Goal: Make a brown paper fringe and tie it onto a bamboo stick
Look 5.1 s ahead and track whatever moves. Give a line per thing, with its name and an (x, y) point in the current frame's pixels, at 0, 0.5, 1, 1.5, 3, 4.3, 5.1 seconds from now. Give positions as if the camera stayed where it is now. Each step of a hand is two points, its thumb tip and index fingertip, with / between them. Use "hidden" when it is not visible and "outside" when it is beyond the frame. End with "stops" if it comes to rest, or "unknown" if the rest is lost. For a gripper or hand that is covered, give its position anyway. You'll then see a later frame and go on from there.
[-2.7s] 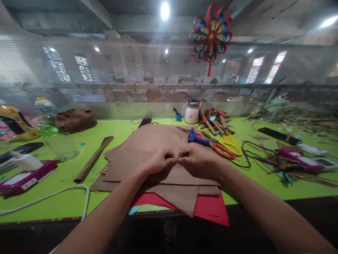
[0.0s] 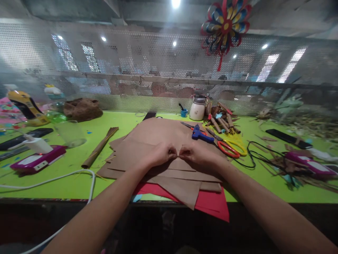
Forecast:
small folded brown paper piece: (178, 155) (179, 153) (179, 153) (178, 153) (181, 156) (186, 156) (191, 145)
left hand: (176, 156)/(177, 157) (173, 155)/(174, 159) (171, 155)/(170, 160) (170, 155)/(172, 159) (178, 152)/(176, 156) (178, 150)/(176, 157) (183, 153)/(181, 157)
right hand: (183, 156)/(181, 160) (188, 159)/(188, 162) (188, 159)/(191, 160) (185, 160)/(186, 161) unknown

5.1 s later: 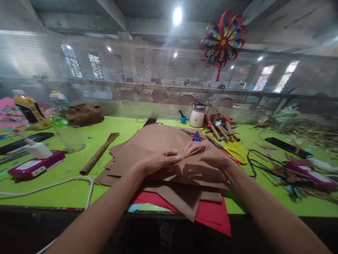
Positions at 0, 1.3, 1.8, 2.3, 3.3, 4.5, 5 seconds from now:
small folded brown paper piece: (191, 152) (181, 162) (182, 162) (182, 162) (182, 162) (178, 163) (180, 164)
left hand: (183, 161)/(182, 165) (180, 164)/(178, 168) (178, 164)/(175, 169) (173, 165)/(172, 168) (183, 160)/(175, 166) (177, 161)/(172, 166) (180, 161)/(178, 165)
right hand: (192, 162)/(187, 158) (187, 167)/(188, 172) (191, 168)/(193, 171) (191, 169)/(194, 171) (187, 161)/(183, 156) unknown

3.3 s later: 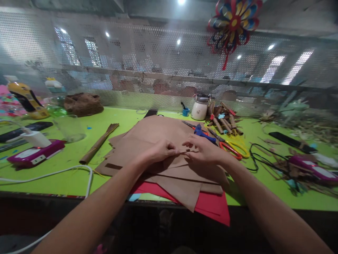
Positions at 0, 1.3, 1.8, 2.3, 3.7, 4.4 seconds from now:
left hand: (183, 152)/(174, 158) (177, 152)/(172, 157) (180, 153)/(178, 157) (171, 155)/(171, 158) (176, 152)/(174, 155) (184, 152)/(186, 156)

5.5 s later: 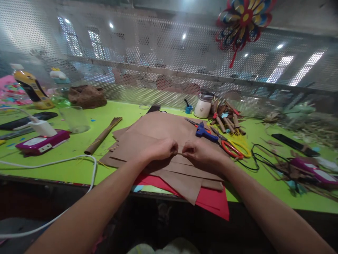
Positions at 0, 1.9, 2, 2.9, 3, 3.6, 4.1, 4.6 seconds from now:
left hand: (174, 152)/(176, 155) (183, 146)/(176, 153) (183, 145)/(179, 152) (185, 148)/(182, 153) (183, 148)/(180, 153) (176, 149)/(176, 153) (179, 146)/(175, 150) (179, 147)/(174, 151)
right hand: (186, 154)/(184, 157) (190, 151)/(187, 150) unknown

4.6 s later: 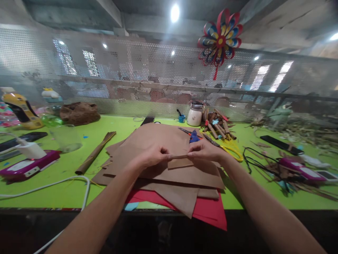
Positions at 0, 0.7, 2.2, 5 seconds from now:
small folded brown paper piece: (180, 161) (185, 152) (176, 162) (178, 162)
left hand: (174, 158)/(169, 162) (177, 156)/(177, 160) unknown
right hand: (188, 157)/(190, 159) (188, 157)/(182, 152) (184, 166)/(185, 171) unknown

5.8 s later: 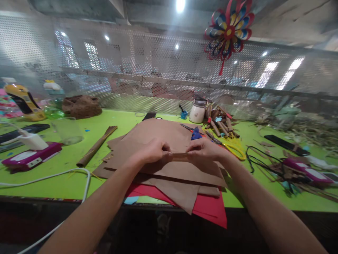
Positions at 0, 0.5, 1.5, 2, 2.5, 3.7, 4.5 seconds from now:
small folded brown paper piece: (180, 157) (182, 154) (179, 159) (176, 160) (176, 158) (173, 160) (179, 153)
left hand: (170, 156)/(170, 157) (173, 153)/(171, 155) (177, 158)/(178, 158) (172, 161)/(171, 162) (172, 161)/(168, 164) (179, 154)/(172, 163) (182, 154)/(179, 163)
right hand: (190, 155)/(187, 157) (191, 146)/(189, 149) (183, 162)/(182, 165) unknown

